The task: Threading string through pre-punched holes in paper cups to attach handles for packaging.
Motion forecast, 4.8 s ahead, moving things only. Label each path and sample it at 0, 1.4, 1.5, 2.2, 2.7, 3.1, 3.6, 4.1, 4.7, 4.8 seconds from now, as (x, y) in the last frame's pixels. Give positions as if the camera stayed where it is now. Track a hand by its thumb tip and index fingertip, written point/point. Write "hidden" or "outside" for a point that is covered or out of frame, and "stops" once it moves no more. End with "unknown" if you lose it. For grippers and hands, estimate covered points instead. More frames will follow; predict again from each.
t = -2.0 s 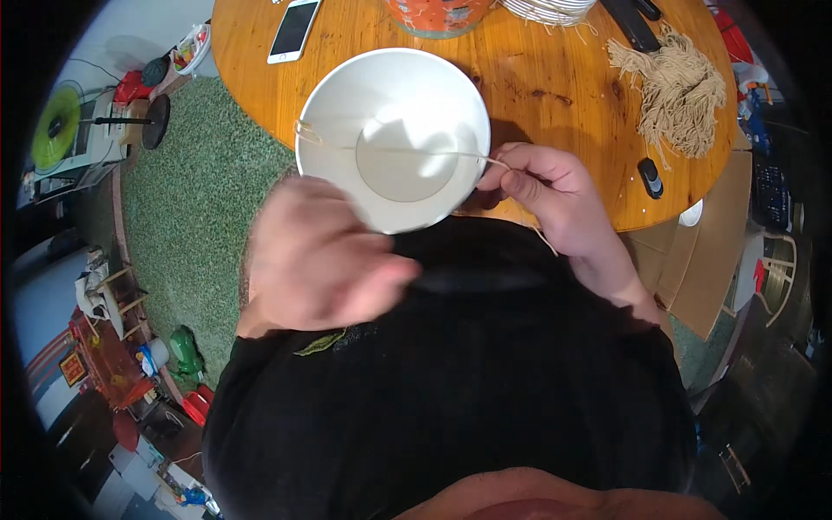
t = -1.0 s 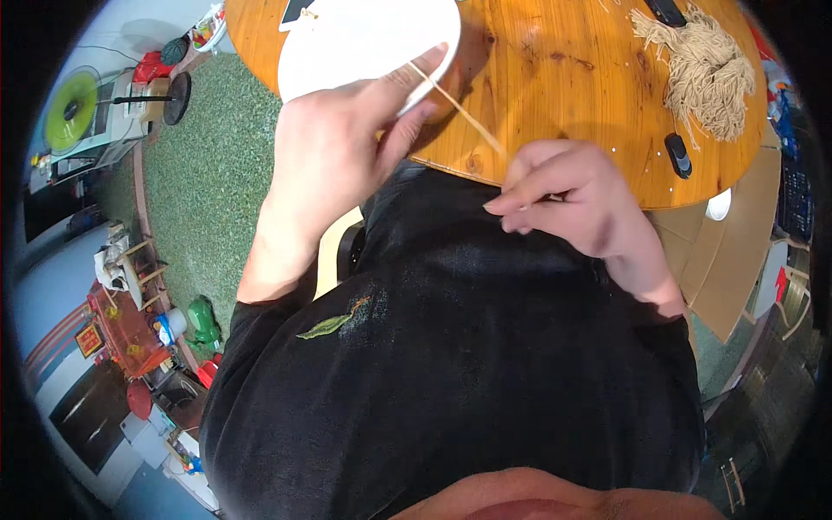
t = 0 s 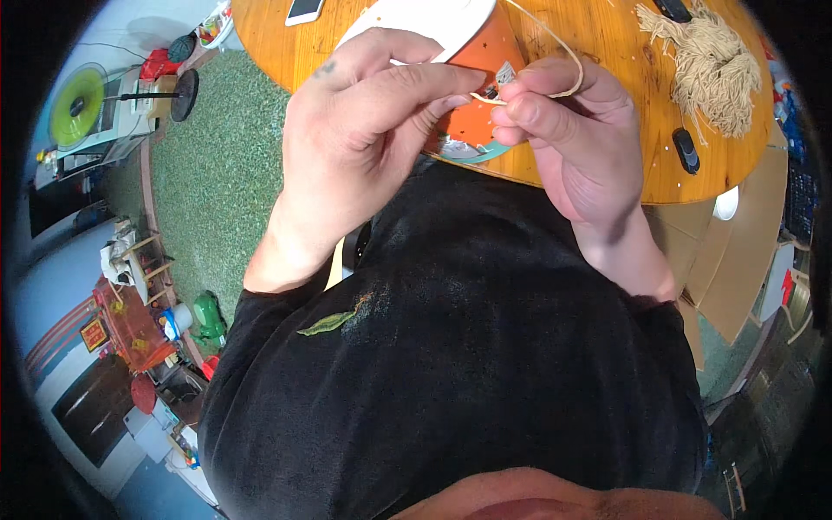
orange Halloween paper cup: (455, 62) (461, 67) (465, 68) (466, 71) (467, 74) (462, 73) (448, 68) (446, 80) (452, 103) (446, 98)
beige handle string: (562, 47) (526, 49) (527, 50) (486, 90) (483, 90) (517, 111) (517, 50) (536, 79) (548, 56) (550, 69)
left hand: (447, 96)/(467, 78) (456, 100)/(473, 61) (457, 101)/(474, 73) (446, 91)/(452, 52) (444, 96)/(439, 36) (454, 111)/(451, 53) (455, 118)/(469, 93) (475, 80)/(479, 72) (495, 89)/(509, 80) (484, 80)/(499, 68)
right hand: (528, 105)/(522, 75) (501, 105)/(504, 100) (499, 110)/(500, 103) (499, 109)/(507, 100) (495, 107)/(502, 101) (491, 110)/(496, 104) (500, 117)/(504, 112) (555, 95)/(558, 81) (575, 97)/(580, 81) (575, 108)/(581, 98)

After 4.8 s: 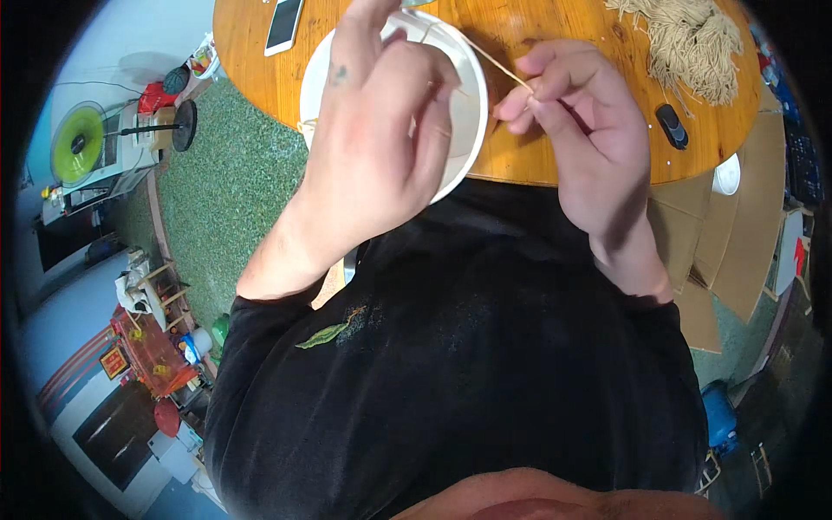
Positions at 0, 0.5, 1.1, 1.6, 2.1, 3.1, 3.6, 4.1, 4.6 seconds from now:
orange Halloween paper cup: (400, 110) (407, 115) (417, 115) (416, 108) (418, 112) (435, 122) (433, 114) (430, 112) (435, 107)
beige handle string: (497, 64) (498, 104) (491, 95) (511, 86) (506, 105) (516, 110) (520, 123) (504, 102) (517, 91)
left hand: (433, 87)/(441, 73) (461, 115)/(463, 108) (486, 109)/(484, 65) (492, 118)/(494, 99) (484, 114)/(484, 116) (492, 95)/(486, 96) (483, 89)/(468, 85) (477, 89)/(460, 82) (477, 101)/(494, 91)
right hand: (533, 98)/(535, 87) (529, 97)/(535, 96) (512, 107)/(538, 104) (524, 107)/(540, 99) (537, 105)/(540, 114) (535, 128)/(536, 132) (539, 155)/(545, 156) (538, 140)/(522, 131) (533, 99)/(516, 88)

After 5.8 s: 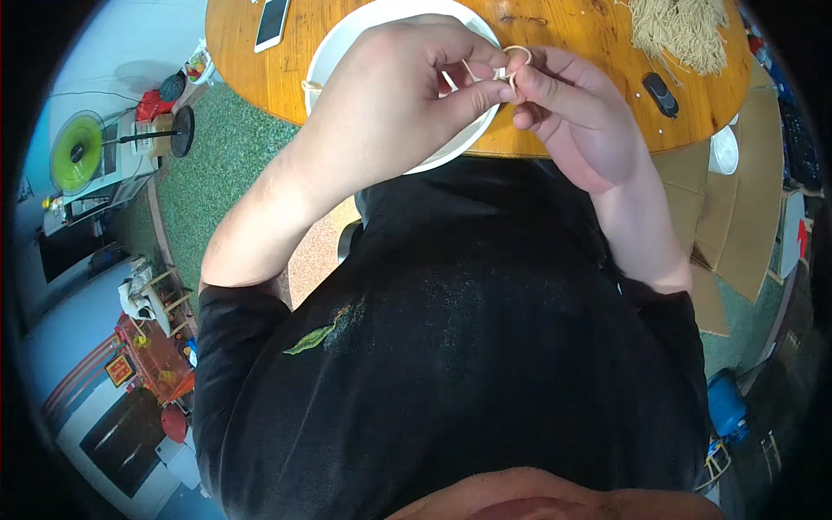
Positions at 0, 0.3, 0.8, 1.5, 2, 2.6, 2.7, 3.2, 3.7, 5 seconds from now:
orange Halloween paper cup: (403, 86) (399, 82) (398, 79) (394, 79) (403, 79) (391, 62) (411, 59) (430, 165) (558, 21) hidden
beige handle string: (512, 60) (513, 58) (506, 59) (510, 65) (507, 61) (503, 45) (524, 48) (367, 171) (469, 174) hidden
left hand: (509, 84)/(489, 76) (495, 68)/(480, 65) (489, 64)/(476, 62) (488, 68)/(482, 63) (491, 57)/(489, 61) (465, 70)/(448, 44) (462, 86)/(446, 41) (225, 266)/(288, 258) (465, 235)/(469, 208) (433, 96)/(419, 67)
right hand: (535, 68)/(503, 69) (539, 64)/(507, 62) (514, 70)/(513, 56) (502, 78)/(514, 68) (503, 79)/(515, 68) (516, 65)/(510, 60) (525, 67)/(521, 62) (553, 162)/(526, 65) (679, 103)/(613, 26) unknown

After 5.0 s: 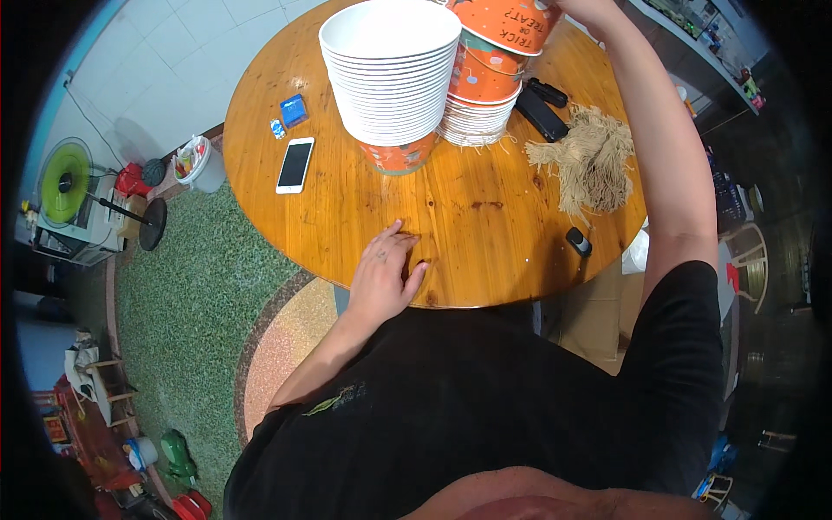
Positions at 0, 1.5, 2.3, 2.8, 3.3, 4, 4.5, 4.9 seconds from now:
orange Halloween paper cup: (507, 19) (516, 52) (516, 52) (516, 52) (516, 52) hidden hidden hidden
orange Halloween paper cup: (390, 31) (371, 36) (357, 51) (360, 54) (405, 118) (463, 211) (436, 201) (452, 204)
left hand: (421, 265)/(413, 242) (416, 125)/(402, 74) (417, 129)/(392, 81) (419, 125)/(393, 81) (399, 134)/(397, 66) (482, 268)/(474, 208) (460, 263)/(461, 242) (482, 261)/(484, 227)
right hand: outside (408, 51)/(409, 57) (396, 56)/(398, 63) (396, 51)/(395, 62) unknown

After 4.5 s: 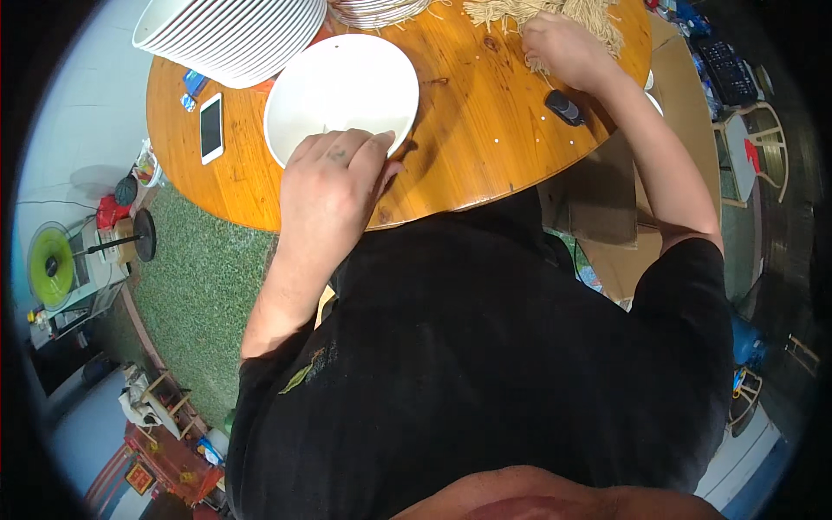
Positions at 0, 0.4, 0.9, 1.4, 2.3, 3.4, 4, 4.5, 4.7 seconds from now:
orange Halloween paper cup: (343, 104) (352, 102) (350, 112) (350, 112) (375, 127) (392, 143) (404, 150) (406, 140) (405, 142)
beige handle string: hidden (478, 78) (499, 109) (499, 126) (490, 100) (418, 154) (418, 172) (411, 165) (411, 173)
left hand: (395, 169)/(385, 143) (412, 161)/(392, 118) (422, 201)/(421, 184) (394, 231)/(373, 202) (388, 164)/(372, 117) (393, 162)/(396, 149) (393, 177)/(410, 166) (349, 158)/(359, 142) (348, 168)/(359, 153)
right hand: (535, 52)/(532, 44) (498, 71)/(499, 64) (447, 191)/(452, 181) (439, 227)/(443, 221) (406, 149)/(414, 146) (430, 160)/(439, 154) (434, 182)/(426, 166) (439, 176)/(439, 169) (433, 179)/(437, 173)

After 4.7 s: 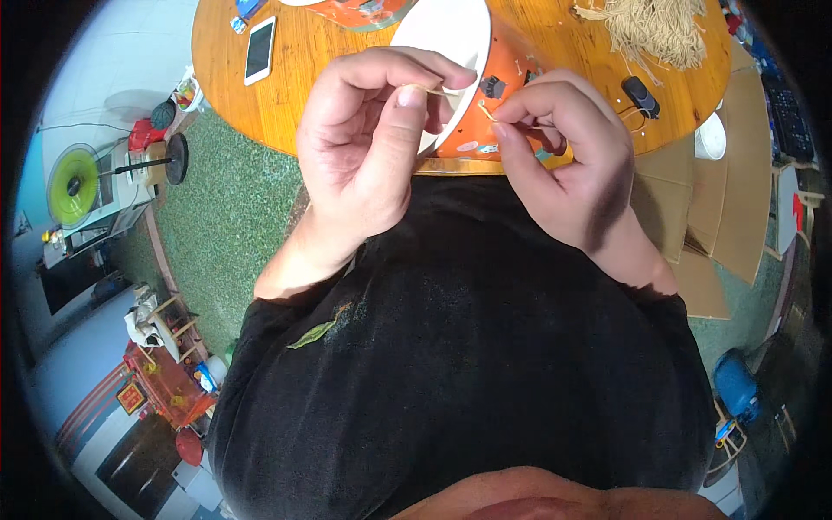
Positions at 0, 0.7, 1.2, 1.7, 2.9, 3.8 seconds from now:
orange Halloween paper cup: (484, 78) (465, 99) (503, 142) (507, 128) (498, 119) (512, 117)
beige handle string: (486, 112) (449, 92) (478, 41) (449, 60) (438, 63) (467, 56)
left hand: (415, 88)/(432, 73) (420, 108)/(429, 74) (433, 83)/(420, 47) (451, 76)/(426, 32) (417, 78)/(392, 18) (454, 76)/(438, 34)
right hand: (506, 128)/(514, 121) (481, 84)/(482, 74) (456, 56)/(449, 23) (418, 29)/(420, 11) outside (490, 71)/(490, 61)

